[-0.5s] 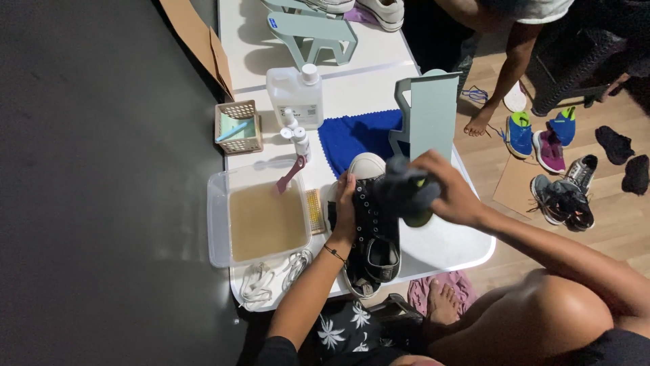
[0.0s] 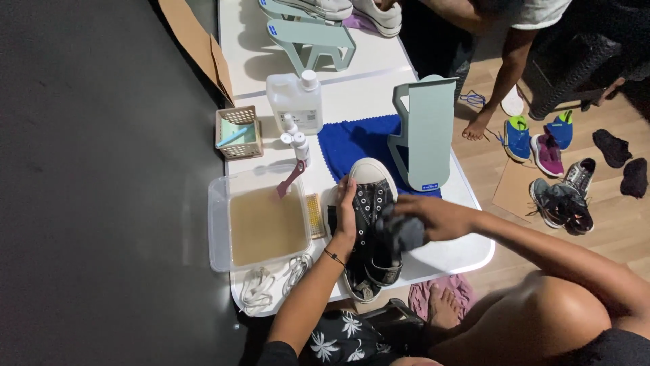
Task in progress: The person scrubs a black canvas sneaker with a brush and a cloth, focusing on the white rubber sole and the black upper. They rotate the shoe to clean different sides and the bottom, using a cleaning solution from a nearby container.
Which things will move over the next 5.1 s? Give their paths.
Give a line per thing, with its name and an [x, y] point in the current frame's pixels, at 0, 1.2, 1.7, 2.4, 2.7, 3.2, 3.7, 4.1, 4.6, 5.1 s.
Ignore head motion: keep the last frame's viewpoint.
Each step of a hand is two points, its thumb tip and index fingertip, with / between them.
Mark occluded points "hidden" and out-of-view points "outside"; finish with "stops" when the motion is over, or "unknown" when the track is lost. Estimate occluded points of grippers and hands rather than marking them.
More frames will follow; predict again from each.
dark gray cloth: [402, 231] [406, 237] [412, 173] [413, 249] [416, 248] [417, 248] [419, 181] [408, 219] [414, 239] [427, 261]
right hand: [413, 235]/[388, 216] [417, 245]/[391, 227] [424, 191]/[411, 159] [426, 253]/[398, 241] [432, 252]/[399, 240] [431, 250]/[400, 240] [417, 190]/[420, 162] [408, 229]/[400, 206] [423, 251]/[399, 230] [442, 257]/[414, 256]

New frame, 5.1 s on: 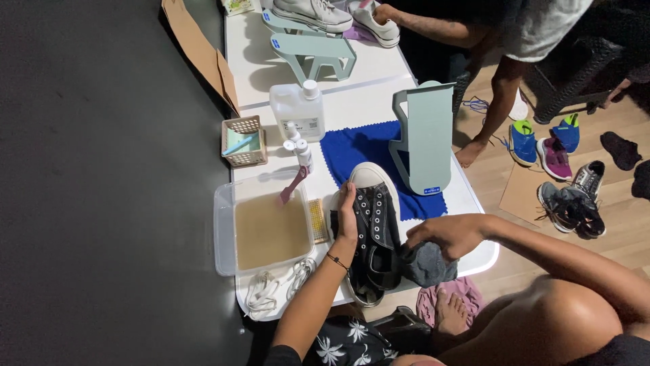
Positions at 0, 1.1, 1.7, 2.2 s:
dark gray cloth: [428, 263] [401, 227] [417, 261] [422, 194]
right hand: [442, 258]/[414, 258] [398, 233]/[391, 217] [434, 264]/[410, 259] [435, 205]/[422, 178]

